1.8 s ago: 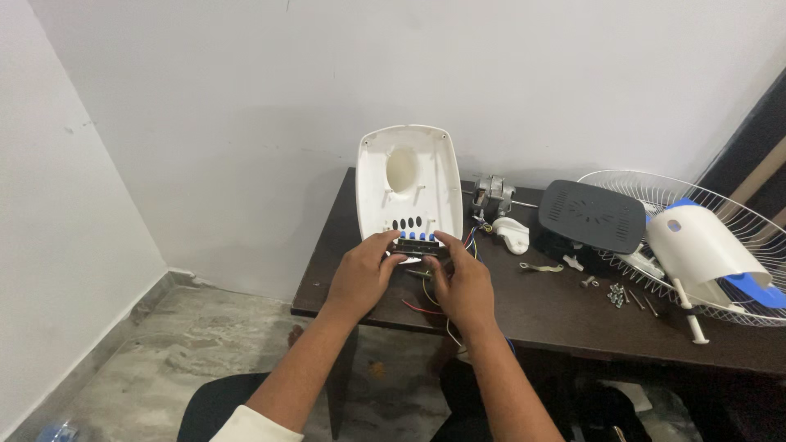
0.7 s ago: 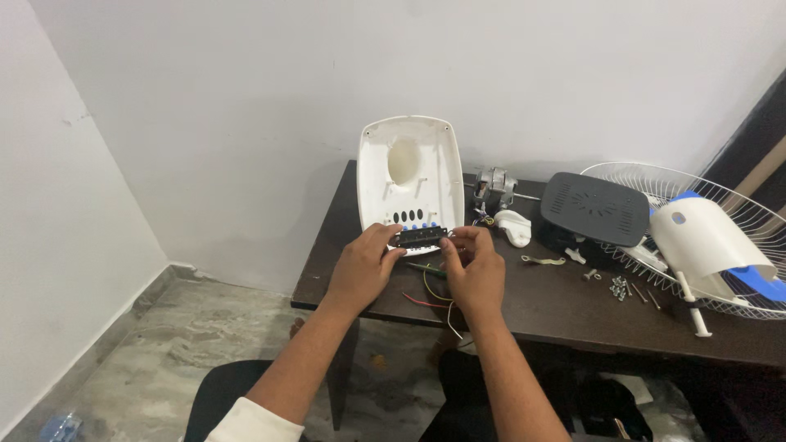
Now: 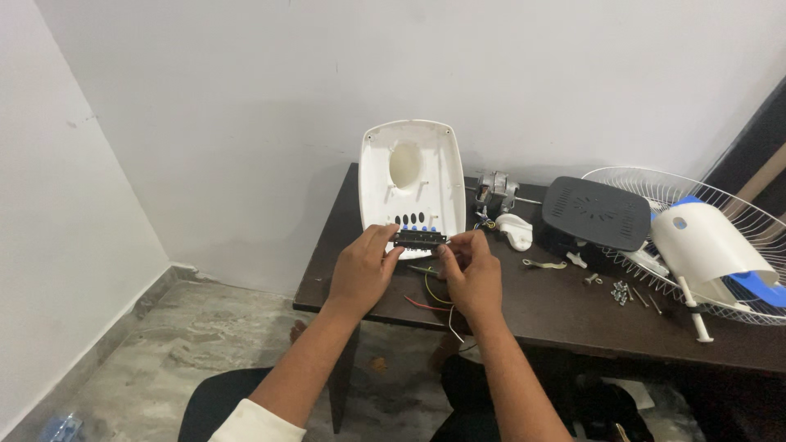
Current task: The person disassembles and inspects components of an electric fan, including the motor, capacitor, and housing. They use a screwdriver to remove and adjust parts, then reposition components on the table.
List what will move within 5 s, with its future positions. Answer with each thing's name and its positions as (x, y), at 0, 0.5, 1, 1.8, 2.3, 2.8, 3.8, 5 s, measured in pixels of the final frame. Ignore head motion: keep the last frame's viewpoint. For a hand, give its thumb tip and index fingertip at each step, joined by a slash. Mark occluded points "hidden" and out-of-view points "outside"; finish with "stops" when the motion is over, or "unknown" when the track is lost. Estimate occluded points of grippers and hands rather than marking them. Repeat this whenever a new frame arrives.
black switch block with blue buttons: (420, 237) (439, 229) (453, 229) (474, 221) (536, 249) (549, 285) (579, 292) (569, 274)
left hand: (402, 251)/(394, 227) (396, 242)/(387, 229) (376, 204)/(365, 206) (382, 212)/(379, 205) (380, 214)/(378, 211) (382, 210)/(378, 199) (383, 219)/(382, 202) (376, 230)/(378, 202)
right hand: (441, 247)/(453, 245) (462, 240)/(470, 237) (474, 244)/(485, 242) (493, 239)/(504, 238) (552, 267)/(557, 269) (565, 305)/(575, 305) (575, 316)/(582, 308) (473, 181)/(515, 167)

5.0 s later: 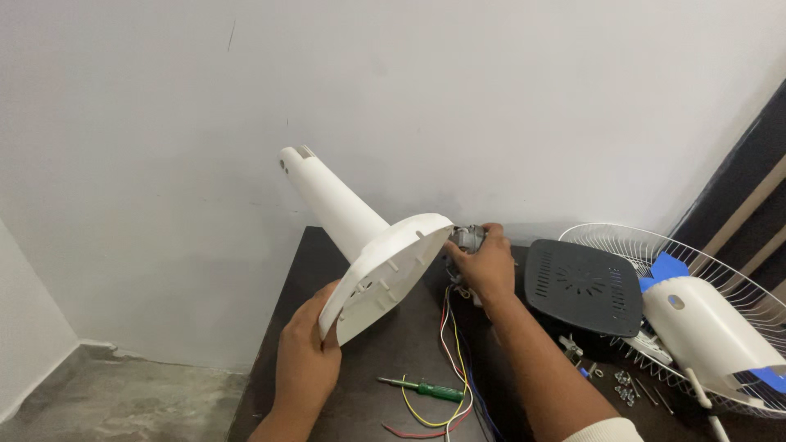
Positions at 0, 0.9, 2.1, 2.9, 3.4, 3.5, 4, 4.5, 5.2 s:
white plastic fan base with column: (378, 263) (372, 261) (407, 256) (403, 285) stops
metal fan motor with colored wires: (468, 243) (647, 144) outside outside outside outside outside outside outside
left hand: (334, 317)/(337, 281) (336, 294)/(332, 284) (366, 281)/(345, 263) outside outside outside outside outside outside
right hand: (445, 245)/(489, 229) (716, 163)/(667, 137) outside outside outside outside outside outside outside

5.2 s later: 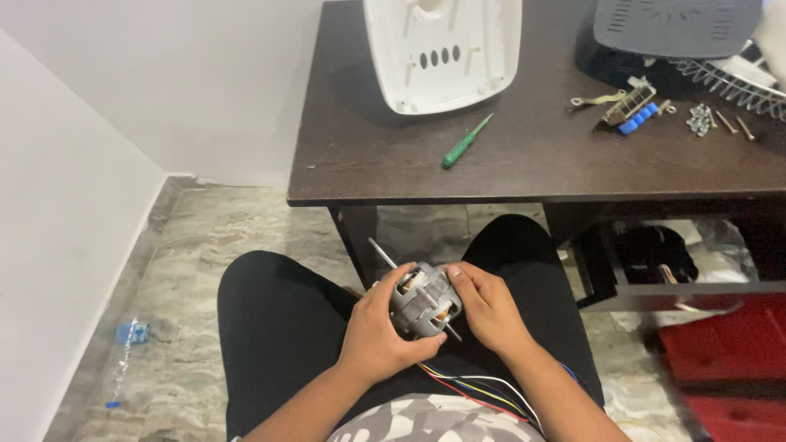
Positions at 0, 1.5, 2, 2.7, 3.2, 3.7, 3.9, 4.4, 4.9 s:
metal fan motor with colored wires: (420, 300) (427, 297) (428, 308) (401, 276) (400, 293) (397, 300) (392, 308) (407, 304) (407, 304)
long metal screw: (744, 128) (744, 128) (744, 128) (744, 128) (744, 128) (729, 136) (721, 135) (744, 139) (453, 292)
left hand: (441, 339)/(413, 264) (425, 333)/(415, 262) (428, 351)/(414, 274) (428, 243)/(443, 231) (396, 265)/(428, 259) (380, 285)/(407, 287) (385, 287)/(413, 284) (393, 302)/(397, 284) (396, 302)/(407, 287)
right hand: (454, 270)/(438, 274) (423, 326)/(440, 268) (422, 334)/(440, 276) (712, 179)/(719, 170) (741, 133)/(754, 132) (728, 148)/(738, 135) (718, 145)/(726, 137) (760, 140)/(773, 148) (462, 312)/(467, 296)

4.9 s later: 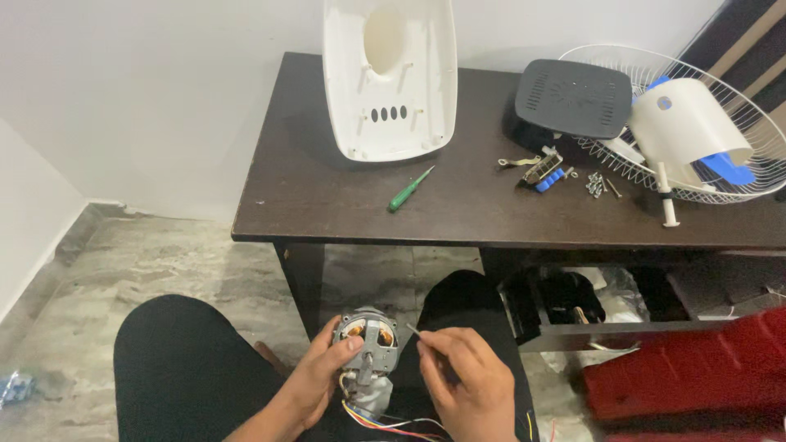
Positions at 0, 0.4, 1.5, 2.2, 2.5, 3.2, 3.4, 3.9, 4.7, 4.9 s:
metal fan motor with colored wires: (366, 343) (367, 342) (374, 343) (377, 351) (374, 353) (374, 348) (369, 334) (357, 331) stops
green-handled screwdriver: (410, 189) (410, 189) (410, 189) (410, 189) (410, 189) (410, 189) (410, 189) (415, 186) (424, 327) (421, 328)
left hand: (355, 340)/(366, 325) (355, 339)/(366, 325) (362, 340)/(370, 322) (376, 359)/(375, 333) (370, 362)/(374, 321) (370, 348)/(375, 313) (362, 332)/(370, 313) (344, 316)/(360, 318) (357, 319)/(363, 318) (361, 322)/(362, 317)
right hand: (421, 350)/(426, 334) (414, 338)/(422, 326) (412, 342)/(408, 324) (412, 344)/(414, 337) (409, 351)/(402, 323) (404, 345)/(401, 327) (399, 332)/(400, 308) (419, 222)/(389, 187) (428, 335)/(435, 313) (431, 339)/(430, 312)

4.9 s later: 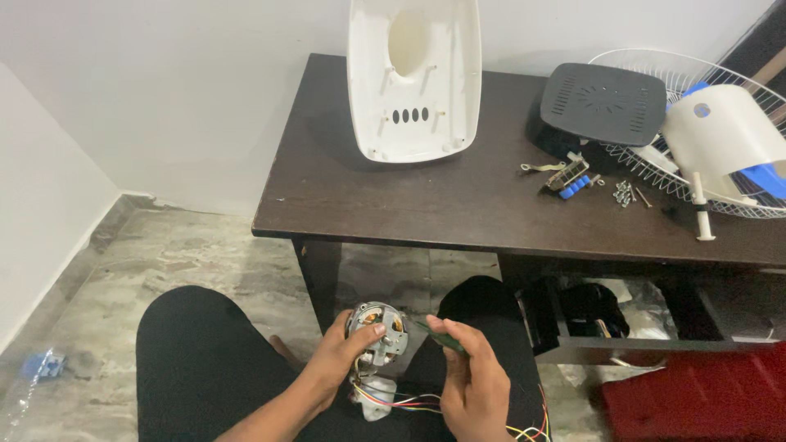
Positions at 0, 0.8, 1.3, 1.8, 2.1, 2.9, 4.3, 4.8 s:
metal fan motor with colored wires: (377, 334) (378, 341) (380, 337) (387, 344) (381, 343) (382, 347) (389, 357) (384, 342)
green-handled screwdriver: (438, 335) (438, 338) (435, 338) (439, 344) (445, 346) (438, 350) (449, 382) (448, 366)
left hand: (377, 326)/(378, 321) (380, 329)/(376, 327) (382, 329)/(376, 325) (394, 349)/(381, 329) (387, 338)/(379, 327) (388, 343)/(377, 331) (403, 364)/(375, 338) (404, 367)/(367, 316)
right hand: (448, 347)/(448, 320) (441, 346)/(448, 319) (441, 348)/(445, 321) (438, 344)/(457, 328) (454, 356)/(473, 334) (451, 360)/(456, 341) (441, 396)/(455, 383) (452, 378)/(458, 367)

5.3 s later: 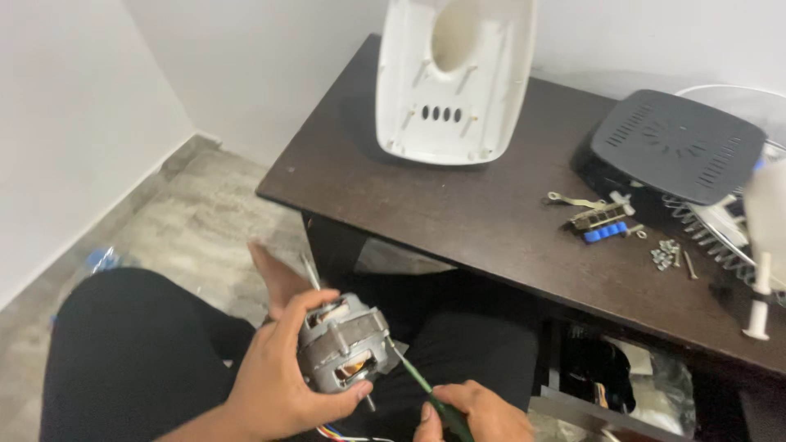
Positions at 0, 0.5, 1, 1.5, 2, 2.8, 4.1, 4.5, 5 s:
metal fan motor with colored wires: (345, 344) (377, 369) (388, 399) outside (414, 428) (391, 381) (388, 387) stops
green-handled screwdriver: (426, 388) (444, 416) outside outside outside (447, 410) (435, 422) (423, 417) (428, 410)
left hand: (364, 386)/(336, 293) (397, 422)/(373, 321) (404, 420)/(398, 366) outside/(423, 425) (441, 411)/(433, 421) (413, 348)/(399, 403) (411, 361)/(388, 402) (411, 358)/(377, 404) (410, 357)/(378, 406)
right hand: (432, 402)/(445, 393) (453, 419)/(464, 416) outside outside outside/(510, 434) (453, 413)/(472, 368) (434, 420)/(460, 397) (425, 425)/(439, 387) (424, 420)/(446, 385)

